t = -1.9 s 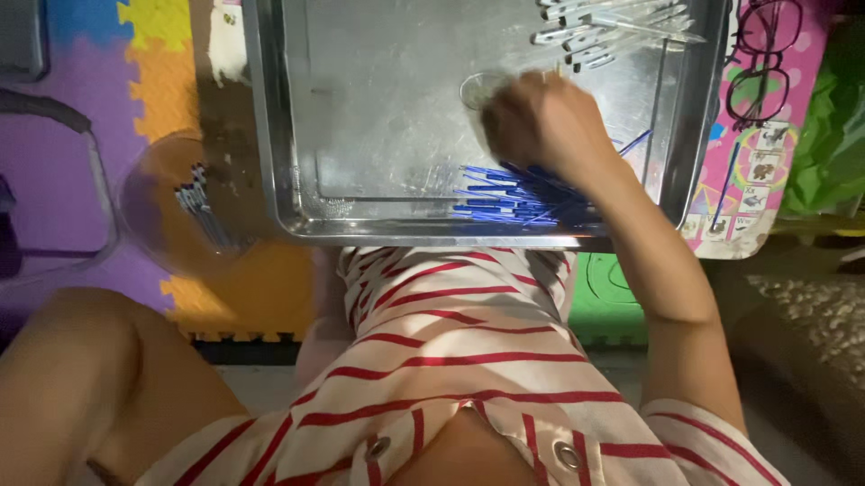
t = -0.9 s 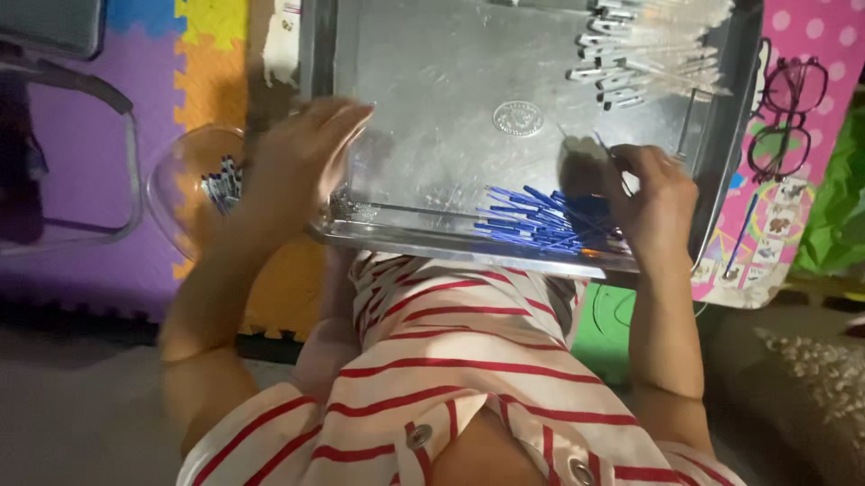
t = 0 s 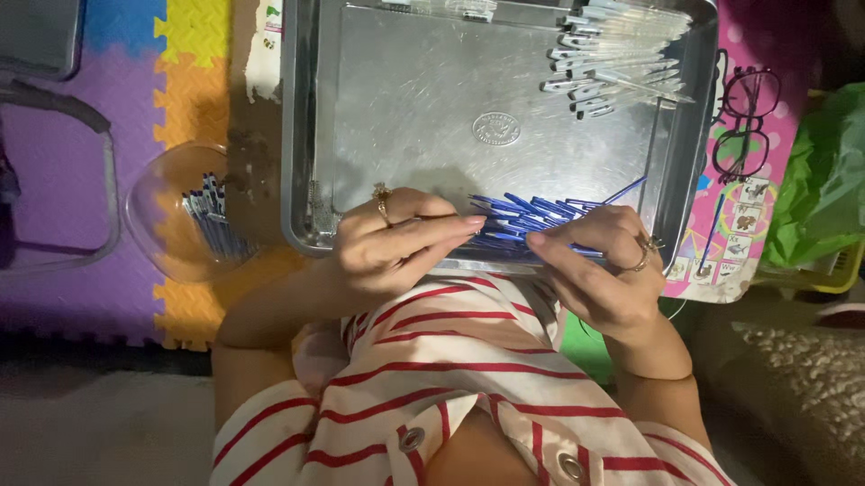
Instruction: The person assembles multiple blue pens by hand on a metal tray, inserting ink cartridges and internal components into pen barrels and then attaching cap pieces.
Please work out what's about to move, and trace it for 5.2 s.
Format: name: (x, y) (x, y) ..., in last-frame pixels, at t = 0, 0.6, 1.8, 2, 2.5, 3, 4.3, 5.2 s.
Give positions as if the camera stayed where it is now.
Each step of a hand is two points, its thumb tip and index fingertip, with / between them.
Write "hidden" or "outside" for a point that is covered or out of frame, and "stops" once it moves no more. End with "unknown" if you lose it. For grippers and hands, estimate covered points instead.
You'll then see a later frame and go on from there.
thin blue ink refill: (511, 235) (506, 253) (573, 212) (576, 212) (563, 207) (596, 198) hidden hidden
clear pen barrel with white end: hidden hidden outside (403, 41) (488, 216) (485, 222) (526, 202) (416, 178)
left hand: (467, 223)/(483, 221) (480, 246)/(493, 246) outside (408, 59)/(426, 41) (463, 244)/(486, 237) (478, 234)/(505, 207) (518, 213)/(538, 194) (414, 179)/(394, 135)
right hand: (542, 257)/(531, 243) (519, 271)/(517, 261) (590, 212)/(585, 206) (588, 213)/(583, 207) (578, 193)/(568, 188) (625, 193)/(612, 187) (567, 211)/(554, 178) (555, 210)/(549, 207)

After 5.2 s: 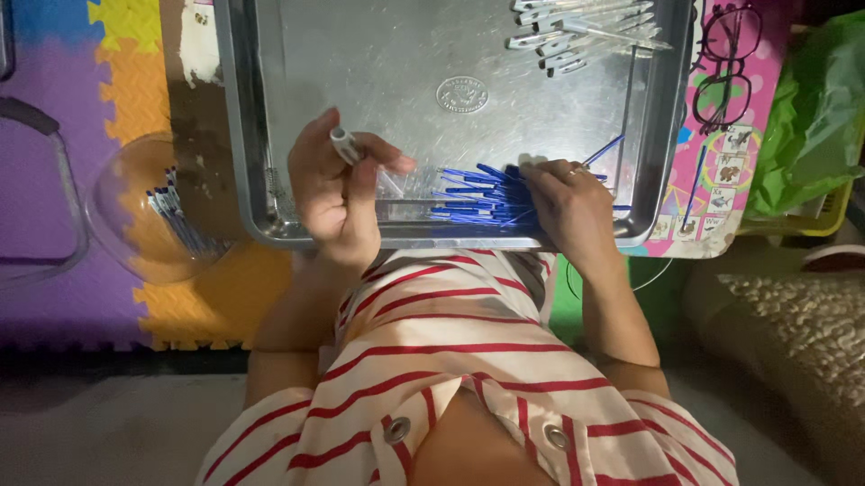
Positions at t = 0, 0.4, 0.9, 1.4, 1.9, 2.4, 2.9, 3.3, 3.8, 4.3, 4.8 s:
clear pen barrel with white end: (365, 159) (386, 160) (394, 163) (433, 190) (407, 170) (424, 196) (442, 226) (452, 233) (472, 234) (472, 249) (474, 250)
blue pen plunger piece: hidden hidden (545, 163) (515, 175) (509, 174) (539, 158) (515, 177) (519, 194) (532, 197) (540, 214) (543, 223)
left hand: (363, 160)/(333, 113) (393, 162)/(362, 106) (398, 172)/(386, 117) (483, 201)/(475, 169) (437, 174)/(433, 140) (196, 177)/(219, 162) (461, 234)/(480, 184) (468, 246)/(487, 206) (476, 251)/(505, 204) (475, 267)/(505, 227) (480, 269)/(508, 226)
right hand: (529, 178)/(521, 176) (495, 170)/(486, 163) (518, 151)/(521, 129) (528, 178)/(548, 155) (530, 170)/(535, 151) (562, 149)/(564, 133) (554, 169)/(559, 147) (543, 191)/(555, 166) (531, 194)/(562, 168) (570, 202)/(569, 177) (567, 218)/(577, 194)

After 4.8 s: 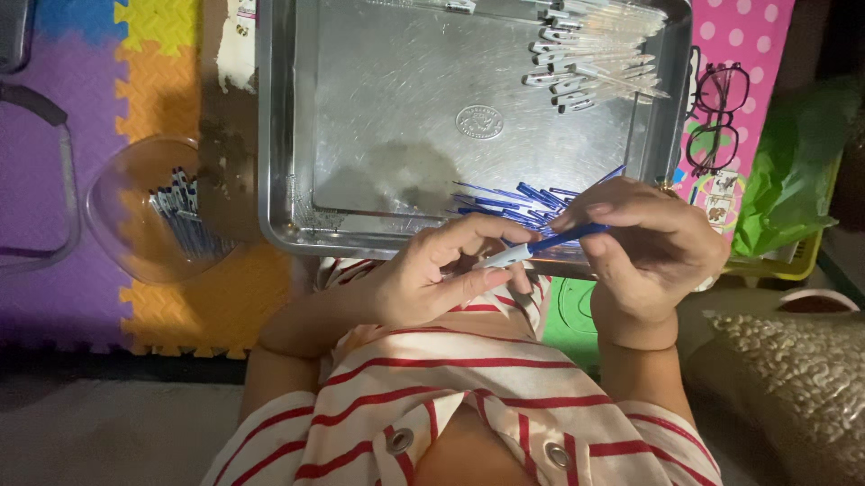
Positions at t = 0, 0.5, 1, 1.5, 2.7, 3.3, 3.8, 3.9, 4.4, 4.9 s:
clear pen barrel with white end: (497, 259) (512, 239) (531, 207) (532, 201) (562, 207) (560, 221) (568, 238) (566, 231) (581, 214) (579, 219)
blue pen plunger piece: (565, 238) (586, 205) (601, 170) (597, 157) (643, 168) (637, 187) (647, 217) (641, 202) (655, 176) (654, 179)
left hand: (503, 276)/(530, 239) (522, 259)/(544, 218) (529, 240)/(571, 191) (537, 224)/(577, 213) (554, 238)/(577, 254) (548, 252)/(576, 262) (543, 256)/(582, 282) (541, 258)/(588, 265) (550, 258)/(602, 215) (545, 261)/(602, 242)
right hand: (587, 234)/(597, 213) (598, 198)/(612, 179) (605, 165)/(624, 144) (599, 154)/(617, 133) (649, 165)/(669, 142) (634, 187)/(660, 154) (678, 213)/(674, 191) (666, 191)/(669, 177) (657, 185)/(681, 149) (651, 215)/(643, 182)

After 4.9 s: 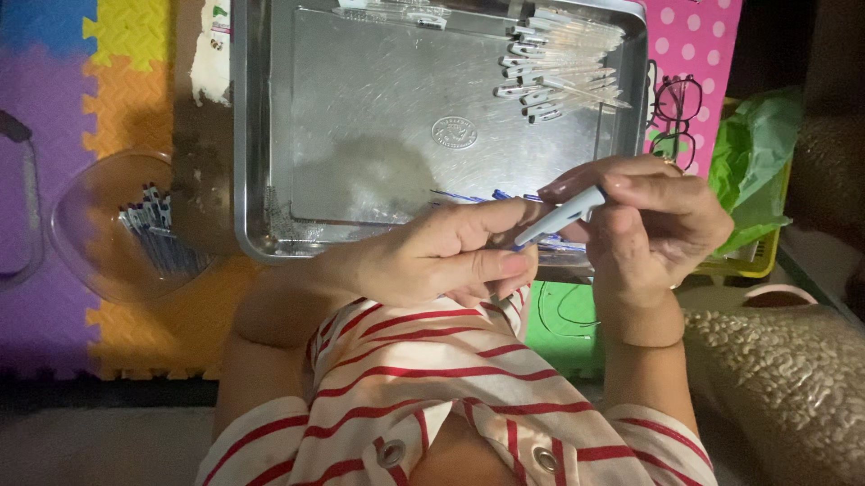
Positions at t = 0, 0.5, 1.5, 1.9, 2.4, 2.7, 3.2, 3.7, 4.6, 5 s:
clear pen barrel with white end: (551, 220) (555, 218) (557, 217) (550, 209) (542, 184) (534, 187) (534, 182) (23, 120) hidden hidden
blue pen plunger piece: (618, 181) (616, 184) (620, 181) (603, 168) (583, 153) (576, 153) (572, 151) hidden hidden hidden
left hand: (521, 261)/(574, 241) (524, 259)/(585, 235) (526, 259)/(588, 220) (520, 248)/(567, 225) (502, 215)/(528, 185) (518, 222)/(542, 198) (491, 215)/(519, 196) (68, 155)/(47, 137) (211, 184)/(214, 193) (289, 202)/(286, 201)
right hand: (617, 214)/(608, 184) (625, 179)/(618, 171) (652, 170)/(655, 138) (636, 200)/(615, 175) (509, 209)/(554, 127) (548, 227)/(581, 130) (502, 208)/(600, 123) (671, 173)/(688, 135) (500, 200)/(489, 189) (517, 196)/(516, 190)

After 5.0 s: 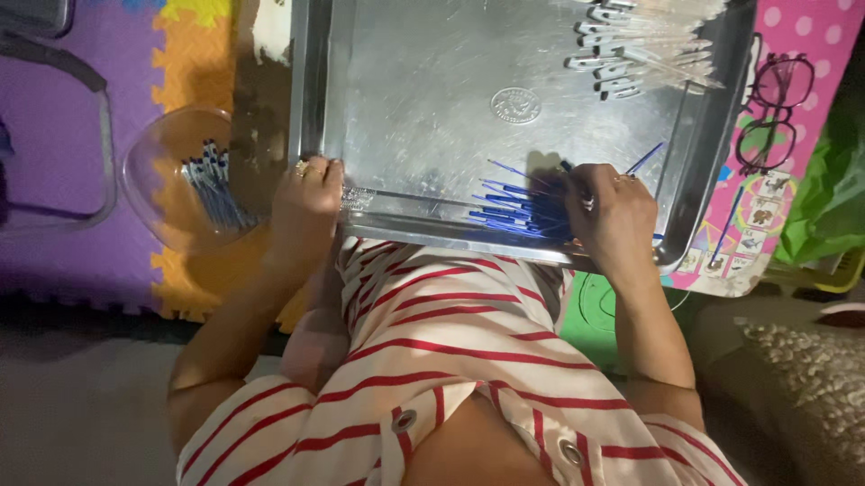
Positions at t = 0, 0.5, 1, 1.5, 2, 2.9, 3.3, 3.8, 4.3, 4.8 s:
thin blue ink refill: (577, 182) (664, 193) (568, 237) (551, 239) (576, 239) (618, 207) (593, 200) (584, 204) (624, 213) (570, 207)
clear pen barrel with white end: hidden hidden hidden hidden hidden outside (487, 234) (495, 219) (466, 205) (525, 234)
left hand: (340, 170)/(337, 169) (432, 183)/(434, 173) (528, 242)/(539, 233) (527, 239)/(539, 236) (530, 231)/(539, 228) outside (474, 209)/(528, 209) (499, 224)/(513, 177) (476, 208)/(489, 193) (478, 229)/(527, 221)
right hand: (576, 183)/(578, 176) (672, 192)/(680, 185) (603, 235)/(597, 235) (574, 241)/(562, 242) (615, 254)/(622, 246) (648, 223)/(641, 218) (630, 207)/(620, 202) (615, 208)/(605, 201) (660, 217)/(658, 212) (599, 205)/(586, 199)

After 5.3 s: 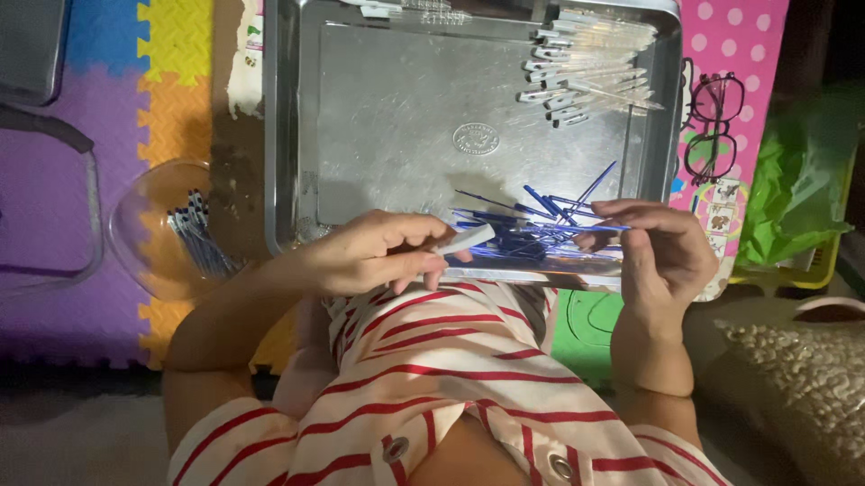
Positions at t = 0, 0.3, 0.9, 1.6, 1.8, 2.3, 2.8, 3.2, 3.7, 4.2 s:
thin blue ink refill: (581, 228) (556, 233) (586, 221) hidden hidden hidden hidden hidden hidden hidden
clear pen barrel with white end: (457, 243) (454, 244) (478, 246) (522, 179) (478, 179) (414, 164) (479, 224) (472, 216) (516, 214) (527, 248)
blue pen plunger piece: hidden hidden hidden hidden hidden hidden (547, 245) (493, 244) (579, 216) (613, 207)
left hand: (441, 261)/(467, 260) (437, 260)/(464, 260) (455, 253)/(471, 249) (506, 211)/(539, 196) (470, 201)/(508, 175) (421, 187)/(449, 168) (513, 258)/(515, 231) (515, 229)/(516, 205) (501, 247)/(526, 230) (501, 276)/(543, 262)
right hand: (631, 231)/(624, 225) (613, 236)/(606, 230) (652, 206)/(644, 198) (603, 184)/(575, 156) (673, 140)/(700, 110) (534, 198)/(534, 190) (566, 254)/(581, 237) (500, 252)/(506, 229) (612, 201)/(605, 191) (654, 193)/(648, 174)

